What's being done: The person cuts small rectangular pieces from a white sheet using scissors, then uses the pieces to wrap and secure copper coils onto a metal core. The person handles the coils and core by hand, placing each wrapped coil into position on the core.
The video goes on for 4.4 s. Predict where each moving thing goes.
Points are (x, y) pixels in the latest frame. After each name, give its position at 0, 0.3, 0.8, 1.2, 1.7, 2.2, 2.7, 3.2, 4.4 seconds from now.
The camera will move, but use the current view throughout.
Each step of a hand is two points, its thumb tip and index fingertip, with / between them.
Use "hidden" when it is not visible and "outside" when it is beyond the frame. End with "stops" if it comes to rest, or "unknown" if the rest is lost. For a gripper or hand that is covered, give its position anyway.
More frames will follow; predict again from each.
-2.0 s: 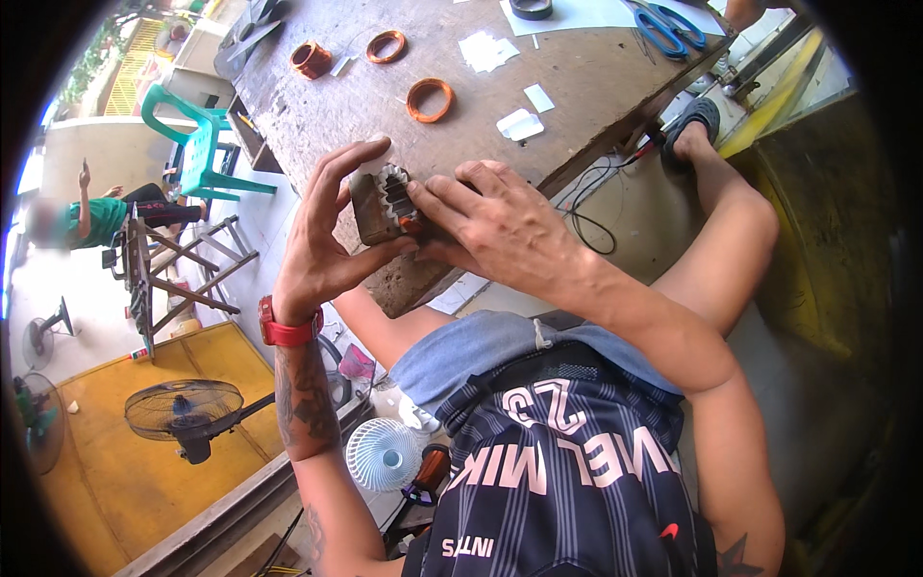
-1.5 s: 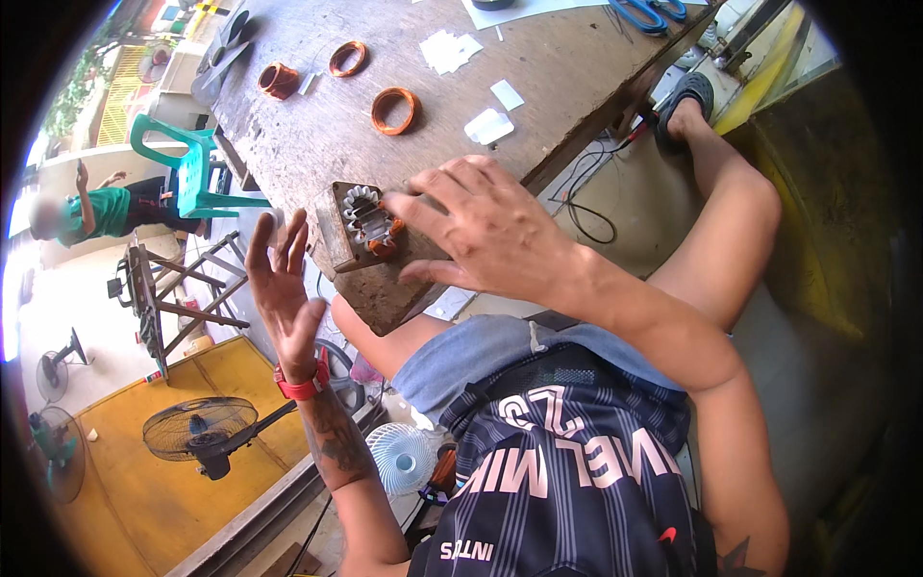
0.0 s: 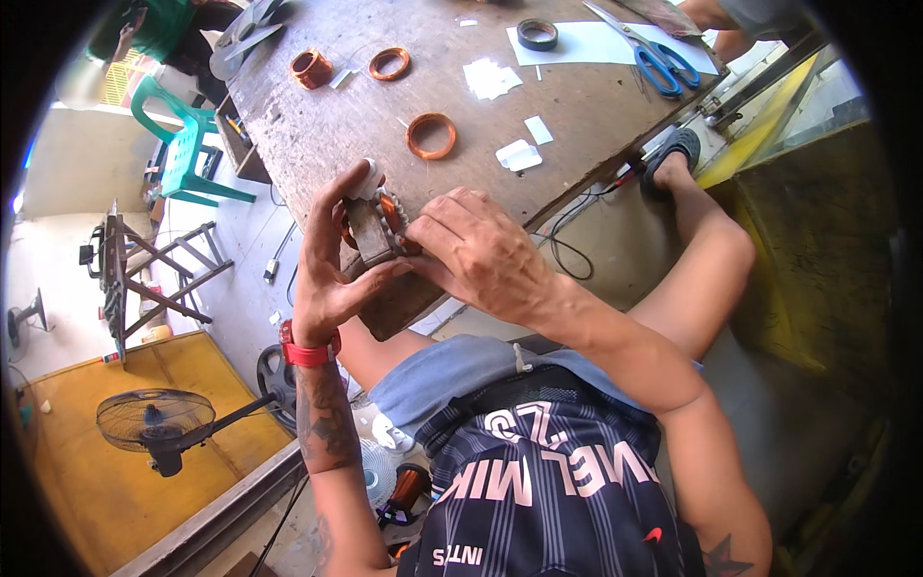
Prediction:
small white paper piece: (515, 151) (515, 151) (507, 151) (508, 150) (528, 123) (444, 316) (446, 287) hidden hidden
small white paper piece: (524, 160) (524, 160) (524, 160) (524, 160) (524, 160) (524, 160) (481, 173) (354, 280) hidden
left hand: (402, 267)/(355, 172) (321, 242)/(326, 219) (349, 260)/(341, 234) (348, 269)/(340, 228) (282, 168)/(297, 135) (438, 339)/(423, 308) (426, 299)/(419, 287) (356, 294)/(336, 285) (380, 153)/(397, 108)
right hand: (414, 262)/(412, 233) (520, 152)/(525, 124) (518, 151)/(526, 138) (518, 147)/(525, 134) (533, 131)/(542, 118) (461, 297)/(449, 272) (489, 194)/(493, 175) (466, 243)/(451, 213) (447, 140)/(453, 135)

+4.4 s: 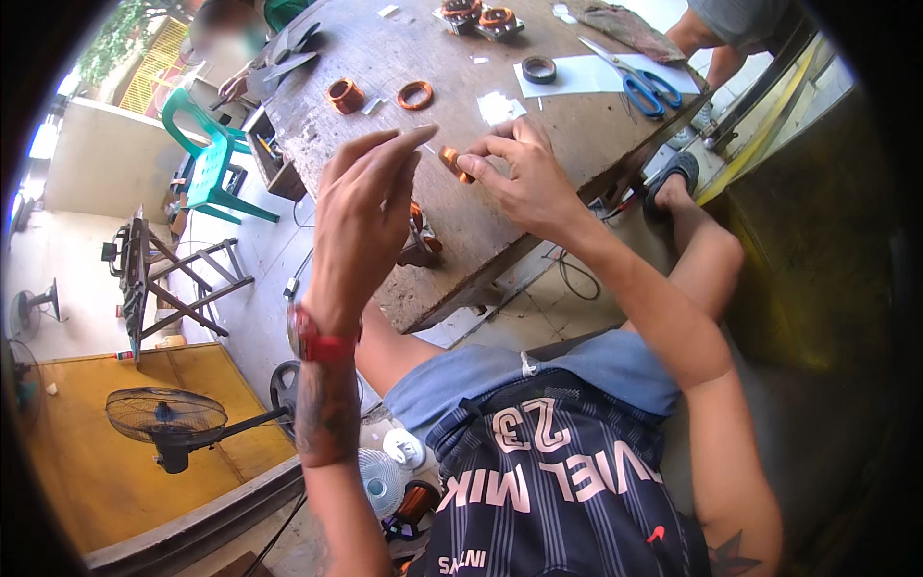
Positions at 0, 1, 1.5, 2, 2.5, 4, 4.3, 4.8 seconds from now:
metal stator core with copper windings: (415, 237) (415, 237) (415, 237) (415, 237) (415, 237) (394, 246) (395, 244) (401, 234)
copper wire coil ring: (457, 164) (430, 177) (428, 157) (415, 195) (425, 211) (443, 220) (443, 221) (427, 226)
left hand: (410, 170)/(425, 134) (416, 170)/(429, 157) (414, 217)/(406, 191) (402, 193)/(402, 155) (403, 201)/(406, 185) (375, 274)/(376, 251) (374, 277)/(379, 256) (379, 266)/(382, 253)
right hand: (464, 165)/(469, 161) (430, 200)/(426, 191) (431, 178)/(411, 179) (428, 222)/(419, 207) (445, 241)/(425, 223) (471, 239)/(465, 234) (473, 239)/(466, 233) (461, 242)/(444, 235)

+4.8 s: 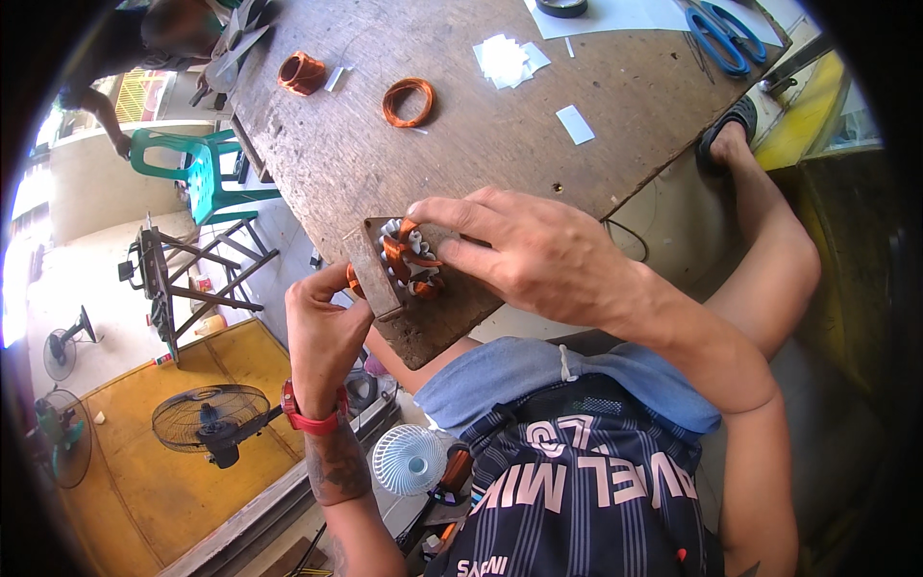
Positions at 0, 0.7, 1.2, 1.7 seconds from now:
copper wire coil ring: (425, 242) (428, 251) (422, 256) (415, 258)
left hand: (378, 288)/(380, 267) (385, 290)/(387, 268) (385, 300)/(403, 271) (406, 299)/(391, 265)

